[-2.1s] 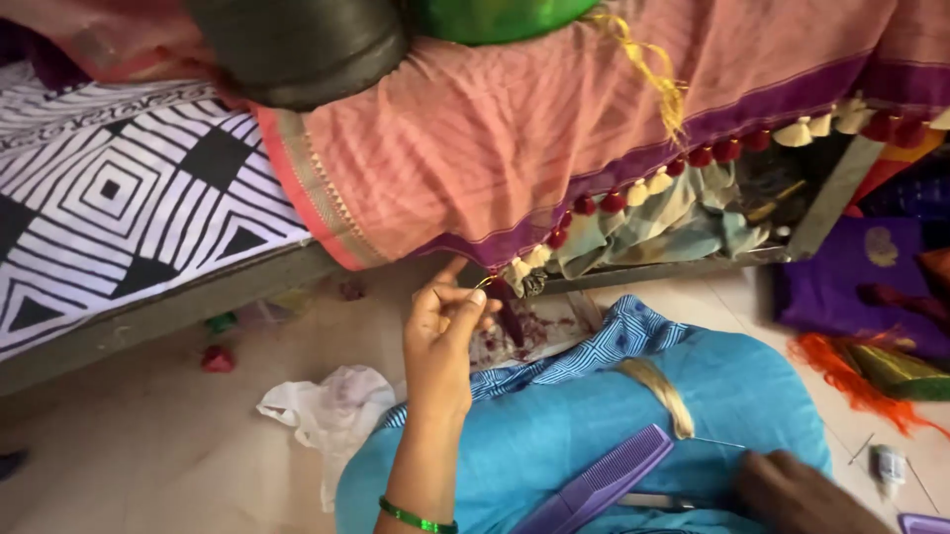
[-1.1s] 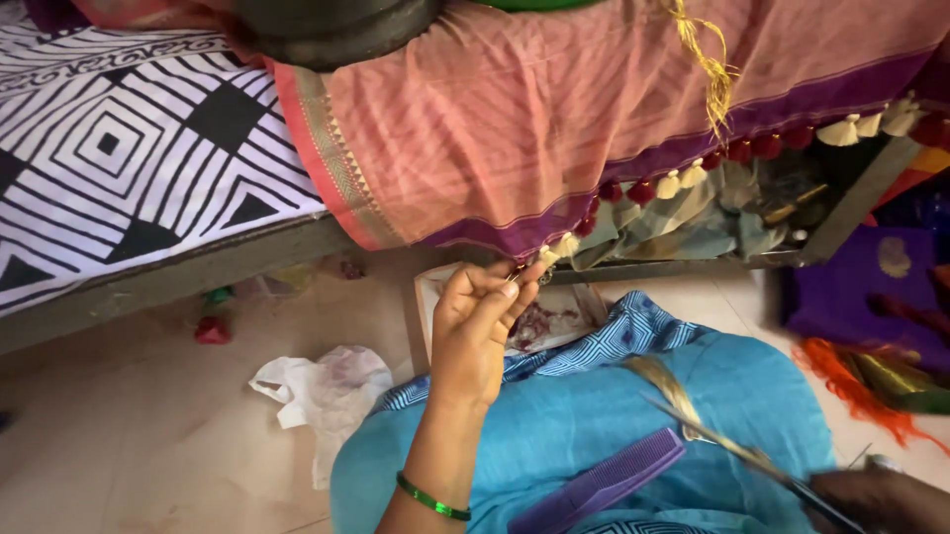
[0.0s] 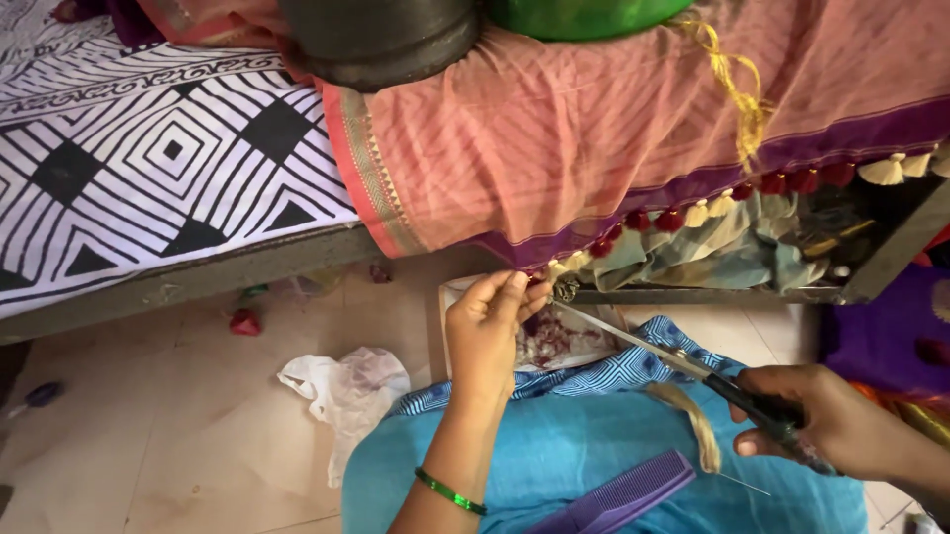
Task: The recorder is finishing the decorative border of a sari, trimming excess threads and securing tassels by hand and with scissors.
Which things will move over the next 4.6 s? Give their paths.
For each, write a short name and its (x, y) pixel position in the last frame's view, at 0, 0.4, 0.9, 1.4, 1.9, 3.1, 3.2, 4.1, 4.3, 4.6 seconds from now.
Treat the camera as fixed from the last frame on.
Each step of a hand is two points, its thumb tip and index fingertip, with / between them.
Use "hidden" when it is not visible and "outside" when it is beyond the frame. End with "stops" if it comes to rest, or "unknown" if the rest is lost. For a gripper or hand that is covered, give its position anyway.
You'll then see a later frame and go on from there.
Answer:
black-handled scissors: (710, 380) (680, 366) (678, 376) (719, 338) (712, 336) (698, 360) (698, 421) (697, 485) (696, 498) (696, 524)
maroon thread bundle with needle: (536, 289) (522, 299) (529, 317) (522, 313) (528, 328) (511, 345) (499, 343) (550, 340) (559, 330) (601, 321)
left hand: (520, 276)/(527, 274) (504, 284)/(511, 276) (486, 282)/(491, 277) (522, 277)/(527, 273) (528, 289)/(543, 288) (504, 304)/(516, 303) (495, 305)/(507, 303) (486, 298)/(503, 297) (493, 303)/(494, 294) (502, 288)/(491, 247)
right hand: (739, 450)/(746, 422) (701, 427)/(705, 406) (707, 438)/(712, 416) (751, 418)/(769, 359) (747, 416)/(761, 352) (744, 421)/(742, 393) (765, 483)/(761, 451) (619, 378)/(608, 346) (629, 337)/(624, 327) (622, 323)/(620, 310)

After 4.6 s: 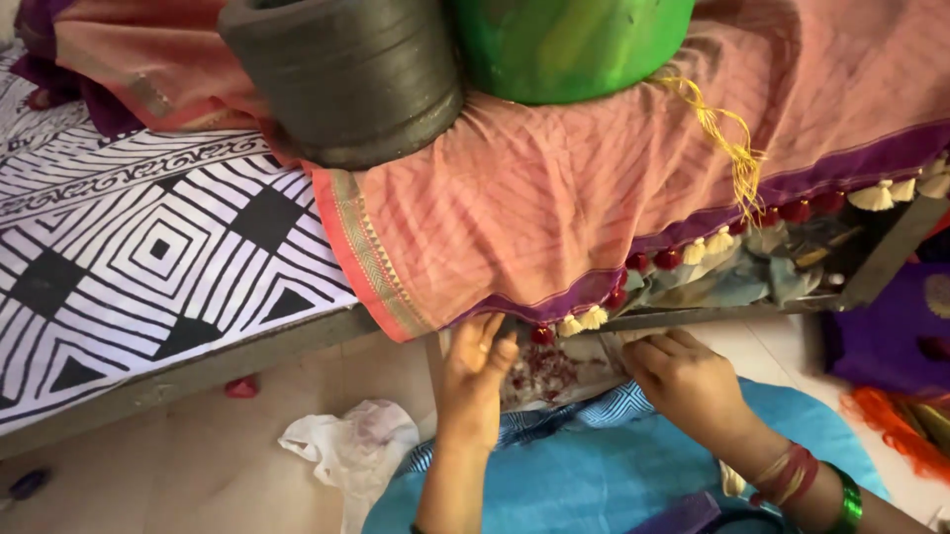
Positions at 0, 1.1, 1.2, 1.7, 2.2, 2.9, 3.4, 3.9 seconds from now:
pink sari with purple tasselled border: (576, 185) (587, 218) (592, 214) (600, 215) (593, 210) (597, 218) (599, 207) (582, 205)
maroon thread bundle with needle: (612, 360) (571, 412) (572, 415) (565, 412) (557, 408) (551, 412) (556, 385) (577, 317)
left hand: (509, 342)/(492, 297) (535, 386)/(512, 338) (538, 383)/(518, 342) (540, 364)/(567, 374) (541, 359)/(566, 363) (528, 369)/(540, 371) (532, 366)/(563, 363) (516, 348)/(547, 357)
right hand: (634, 362)/(630, 348) (568, 376)/(559, 382) (567, 379)/(558, 381) (568, 384)/(565, 371) (564, 389)/(558, 367) (565, 387)/(564, 377) (598, 310)/(598, 310) (686, 218)/(694, 211)

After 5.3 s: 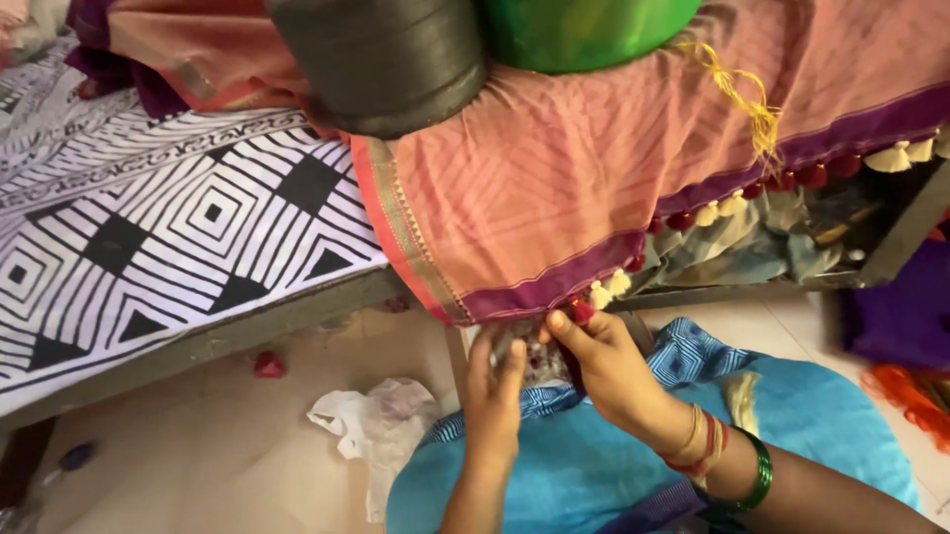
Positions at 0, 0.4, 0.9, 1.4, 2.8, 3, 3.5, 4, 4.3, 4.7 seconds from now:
maroon thread bundle with needle: (572, 359) (562, 375) (574, 376) (546, 360) (532, 356) (531, 348) (541, 352) (566, 359) (563, 357) (559, 354)
single gold thread strand: hidden hidden hidden hidden hidden hidden hidden hidden (754, 134) (711, 136)
left hand: (520, 337)/(522, 318) (538, 298)/(540, 301) (534, 319)/(543, 313) (536, 328)/(554, 328) (520, 308)/(540, 313) (527, 316)/(544, 317) (531, 318)/(538, 318) (541, 317)/(552, 315) (543, 315)/(549, 311) (543, 314)/(549, 320)
right hand: (555, 315)/(548, 330) (567, 347)/(544, 373) (581, 351)/(558, 386) (556, 384)/(545, 402) (567, 371)/(554, 364) (556, 308)/(532, 306) (547, 321)/(531, 324) (648, 304)/(647, 291) (779, 104)/(799, 103) (723, 200)/(717, 198)

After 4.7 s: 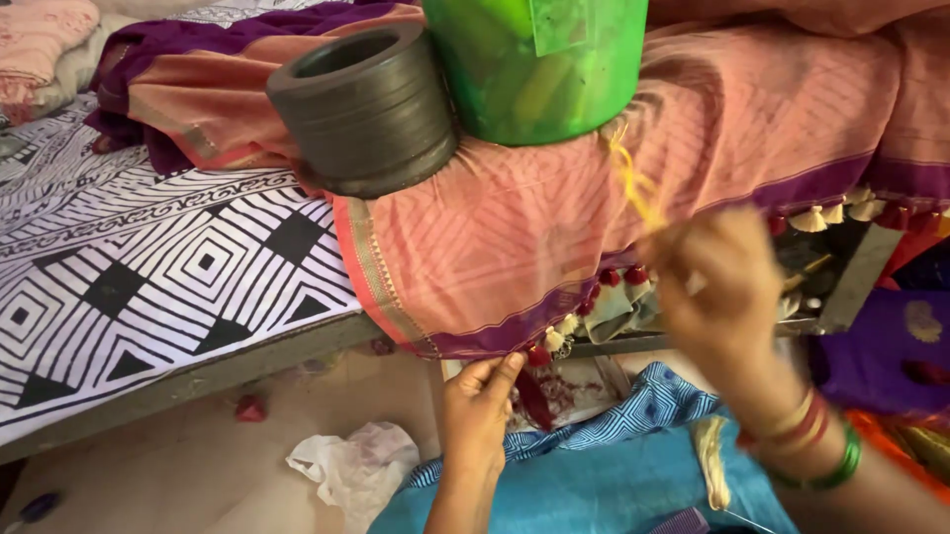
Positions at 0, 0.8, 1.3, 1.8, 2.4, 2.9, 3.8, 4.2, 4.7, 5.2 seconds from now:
maroon thread bundle with needle: (531, 398) (507, 383) (516, 416) (515, 397) (496, 400) (495, 395) (493, 388) (493, 400) (492, 415) hidden
single gold thread strand: (644, 205) (694, 292) (501, 380) (526, 399) (507, 371) (505, 371) (502, 369) hidden hidden hidden
left hand: (516, 359)/(522, 364) (490, 359)/(496, 356) (509, 374)/(518, 372) (504, 361)/(517, 364) (500, 374)/(504, 384) (484, 375)/(494, 374) (492, 382)/(495, 376) (482, 381)/(474, 376) (495, 378)/(499, 376) (484, 385)/(478, 381)
right hand: (659, 258)/(652, 257) (800, 285)/(784, 308) (512, 445)/(481, 393) (544, 444)/(543, 405) (532, 390)/(513, 384) (465, 386)/(440, 372) (520, 372)/(510, 357) (484, 382)/(452, 372) (494, 379)/(481, 357) (481, 385)/(446, 377)

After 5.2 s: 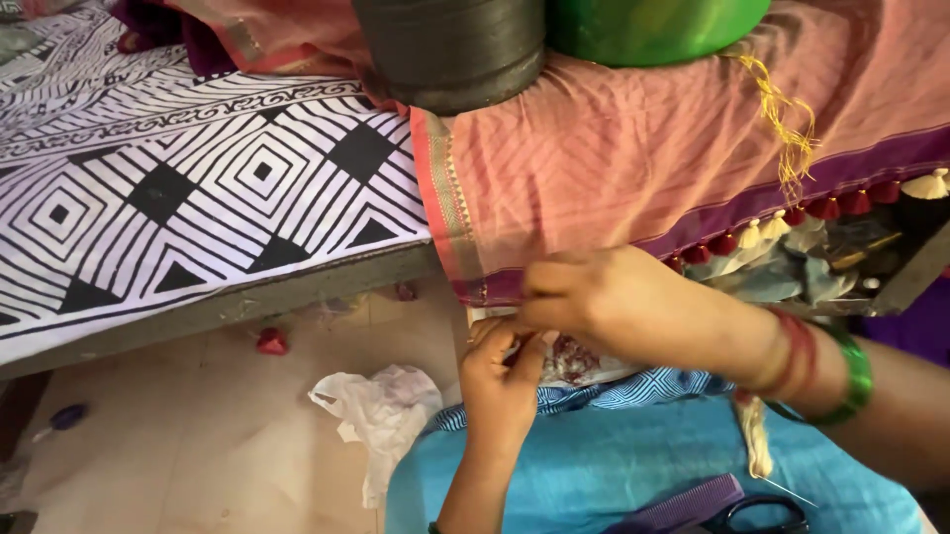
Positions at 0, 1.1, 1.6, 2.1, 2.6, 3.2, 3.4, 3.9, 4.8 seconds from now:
pink sari with purple tasselled border: (641, 159) (631, 157) (632, 156) (628, 158) (629, 156) (623, 154) (618, 152) (621, 154) (626, 159)
maroon thread bundle with needle: hidden (569, 347) (550, 342) (564, 345) (573, 341) (565, 337) (560, 333) (560, 323) (574, 326)
single gold thread strand: hidden (555, 310) (552, 311) (552, 313) (546, 309) (550, 307) (552, 311) (562, 321) (577, 328)
left hand: (546, 335)/(540, 330) (545, 314)/(540, 316) (532, 311)/(545, 320) (536, 306)/(554, 327) (525, 303)/(526, 321) (534, 308)/(529, 306) (549, 319)/(546, 318) (559, 336)/(556, 334) (569, 341)/(568, 328)
right hand: (561, 334)/(525, 322) (567, 311)/(567, 321) (569, 312)/(568, 320) (570, 312)/(566, 320) (568, 312)/(568, 314) (569, 311)/(571, 306) (568, 308)/(568, 301) (587, 308)/(585, 300) (606, 349)/(593, 331)

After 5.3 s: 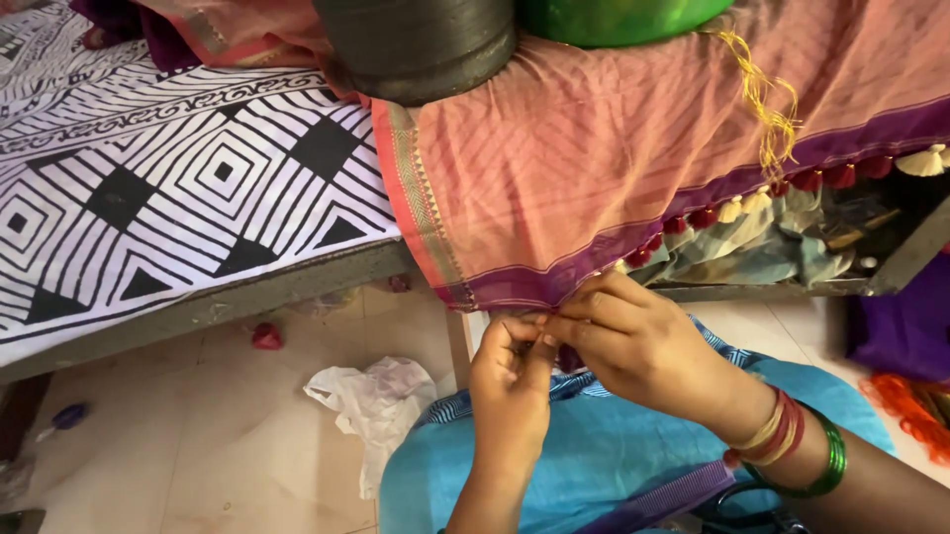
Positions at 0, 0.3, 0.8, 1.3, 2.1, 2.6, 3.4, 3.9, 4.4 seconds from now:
maroon thread bundle with needle: (566, 353) (559, 328) (562, 322) (552, 321) (555, 339) (551, 339) (543, 341) (572, 356) (554, 345)
single gold thread strand: (543, 325) (559, 318) (560, 307) (547, 297) (542, 307) (571, 310) (542, 308) (571, 305) (547, 310)
left hand: (553, 333)/(549, 331) (556, 330)/(554, 331) (562, 335)/(557, 329) (521, 314)/(528, 280) (519, 302)/(515, 311) (560, 321)/(556, 307) (550, 319)/(539, 315) (555, 313)/(544, 315) (527, 316)/(525, 321)
right hand: (574, 334)/(544, 318) (580, 321)/(569, 307) (568, 285)/(572, 278) (568, 308)/(565, 301) (594, 321)/(561, 304) (587, 326)/(578, 305) (562, 324)/(553, 304) (588, 308)/(583, 302) (582, 315)/(583, 314)

